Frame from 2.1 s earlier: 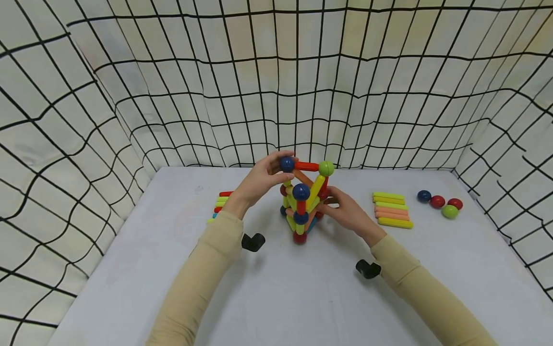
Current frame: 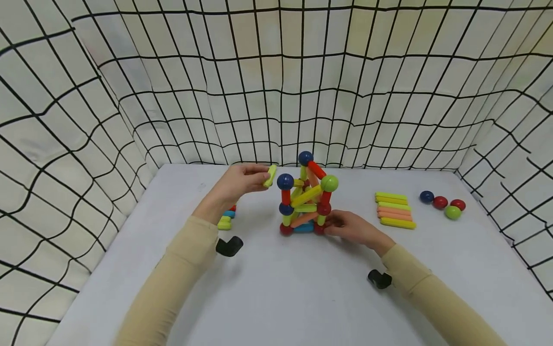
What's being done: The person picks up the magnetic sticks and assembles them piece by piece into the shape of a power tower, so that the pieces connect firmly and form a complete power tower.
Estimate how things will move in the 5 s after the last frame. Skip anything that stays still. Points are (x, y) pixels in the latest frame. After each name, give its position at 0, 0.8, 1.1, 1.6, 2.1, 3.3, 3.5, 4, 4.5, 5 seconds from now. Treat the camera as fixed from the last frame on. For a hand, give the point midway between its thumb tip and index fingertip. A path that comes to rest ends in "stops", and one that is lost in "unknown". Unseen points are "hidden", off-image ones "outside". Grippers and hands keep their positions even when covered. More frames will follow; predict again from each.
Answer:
short lime-green magnetic stick: (270, 176) (291, 166) (294, 167) (295, 167) (295, 169) (298, 170) (298, 170) (298, 171) (297, 170) (317, 173)
left hand: (259, 174) (279, 163) (281, 163) (282, 163) (282, 164) (284, 182) (284, 181) (286, 174) (277, 183) (282, 162)

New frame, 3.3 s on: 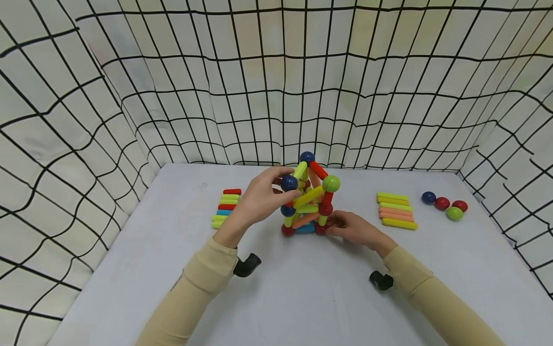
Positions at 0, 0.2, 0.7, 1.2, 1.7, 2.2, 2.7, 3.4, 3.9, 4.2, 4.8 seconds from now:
short lime-green magnetic stick: (300, 170) (300, 170) (300, 171) (299, 170) (319, 174) stops
short lime-green magnetic stick: (218, 225) (218, 225) (218, 225) (218, 225) (218, 225) (218, 225) (225, 231) (291, 178) (297, 176) stops
left hand: (286, 182) (286, 181) (288, 174) (279, 183) (283, 162) (228, 209) (216, 231) (277, 175) (282, 171) (284, 172) (290, 186)

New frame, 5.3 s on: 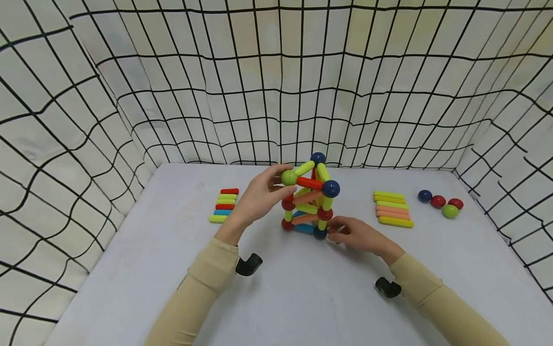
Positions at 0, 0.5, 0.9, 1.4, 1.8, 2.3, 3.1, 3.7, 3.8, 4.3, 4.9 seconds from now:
short lime-green magnetic stick: (323, 173) (324, 173) (324, 173) (324, 173) (324, 173) (324, 173) (324, 173) (323, 173) (324, 172) (318, 179) (313, 184)
short lime-green magnetic stick: (304, 168) (305, 168) (305, 168) (305, 168) (305, 168) (305, 168) (305, 168) (305, 168) (305, 168) (312, 164) (317, 169)
short lime-green magnetic stick: (218, 219) (218, 219) (218, 219) (219, 221) (236, 225) (277, 164) (290, 161) (290, 161) (290, 160) (296, 144) (308, 144)
left hand: (284, 178) (249, 199) (206, 217) (209, 222) (225, 224) (266, 166) (279, 174) (283, 202) (282, 202) (277, 186) (252, 192)
right hand: (316, 232) (317, 232) (317, 232) (317, 232) (317, 232) (317, 232) (318, 222) (310, 191) (307, 191) (315, 199) (314, 218)

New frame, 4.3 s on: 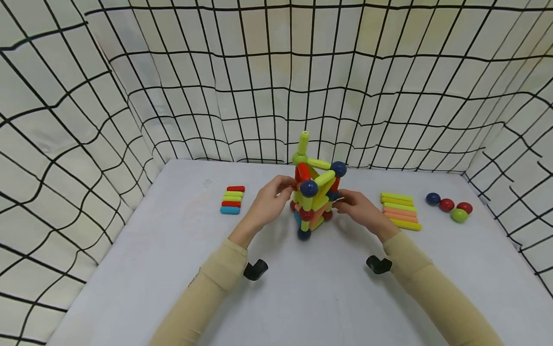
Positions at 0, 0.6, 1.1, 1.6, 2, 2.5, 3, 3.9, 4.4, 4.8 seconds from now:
short lime-green magnetic stick: (324, 179) (319, 183) (319, 183) (319, 183) (319, 183) (319, 183) (319, 183) (317, 180) (303, 165) (302, 161)
short lime-green magnetic stick: (319, 163) (323, 169) (324, 168) (324, 168) (324, 168) (324, 168) (324, 168) (326, 169) (322, 175) (318, 171)
short lime-green magnetic stick: (303, 143) (315, 143) (315, 143) (315, 143) (315, 143) (315, 143) (315, 143) (321, 142) (342, 156) (339, 154)
short blue magnetic stick: (230, 210) (230, 211) (230, 211) (234, 214) (241, 213) (275, 169) (296, 170) (295, 162) (305, 137) (304, 133)
left hand: (283, 185) (258, 189) (217, 211) (219, 215) (232, 212) (266, 174) (286, 174) (280, 193) (282, 178) (254, 192)
right hand: (321, 199) (319, 217) (322, 220) (323, 221) (322, 221) (322, 221) (322, 221) (318, 221) (304, 232) (322, 205)

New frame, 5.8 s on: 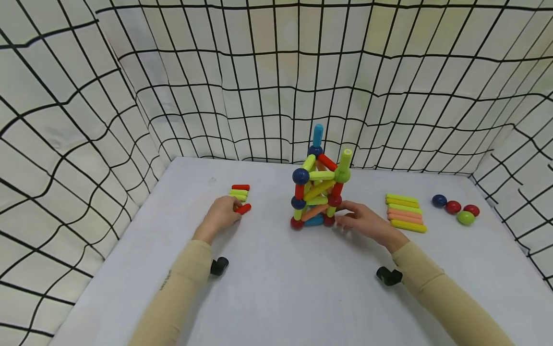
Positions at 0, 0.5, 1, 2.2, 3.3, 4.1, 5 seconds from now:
short lime-green magnetic stick: (321, 176) (321, 176) (321, 176) (321, 176) (325, 182) stops
short blue magnetic stick: (317, 136) (318, 135) (318, 135) (318, 135) (309, 142) (306, 146) (306, 146)
short red magnetic stick: (243, 209) (284, 170) (301, 159) (306, 159) (310, 169) (319, 175) (319, 175)
dark blue magnetic ball: (439, 201) (439, 201) (439, 201) (439, 201) hidden (440, 200) (361, 149)
left hand: (231, 210) (274, 174) (288, 164) (292, 166) (295, 179) (302, 186) (302, 190)
right hand: (322, 213) (324, 216) (324, 217) (323, 218) (408, 184) (427, 198) (349, 148)

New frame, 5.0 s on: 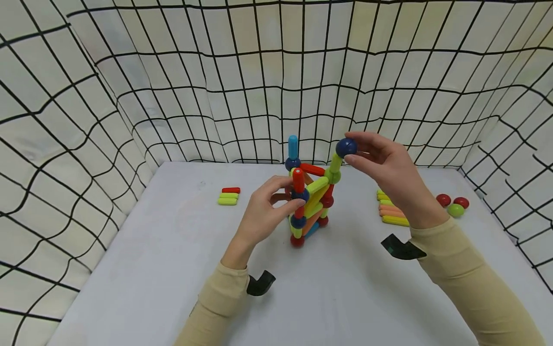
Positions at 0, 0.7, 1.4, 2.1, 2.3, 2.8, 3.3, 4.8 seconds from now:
magnetic stick-and-ball tower: (310, 198) (318, 198) (316, 198) (316, 199) (317, 199) (317, 199) stops
short lime-green magnetic stick: hidden (309, 180) (314, 183) (317, 187) (319, 189) (318, 189) (318, 189) (325, 191)
short lime-green magnetic stick: (317, 185) hidden hidden (329, 175) stops
short lime-green magnetic stick: (336, 162) (338, 152) (339, 152) (324, 148) (321, 149) stops
short blue magnetic stick: (293, 147) (296, 156) (296, 157) (293, 167) (295, 172) (295, 173) (295, 173) (303, 178)
short red magnetic stick: (298, 181) (331, 181) (334, 181) (343, 177) (346, 177) (346, 176) (346, 176) (352, 174)
dark blue magnetic ball: (347, 148) (344, 134) (344, 133) (330, 129) (326, 130) stops
lime-green magnetic ball: (455, 210) (455, 210) (455, 210) (454, 210) (453, 211) (433, 183) (367, 159) (359, 155)
left hand: (291, 192) (319, 198) (286, 172) (291, 180) (293, 184) (288, 181) (288, 183) (297, 193)
right hand: (336, 147) (333, 133) (399, 152) (447, 203) (444, 207) (421, 180) (358, 158) (444, 176)

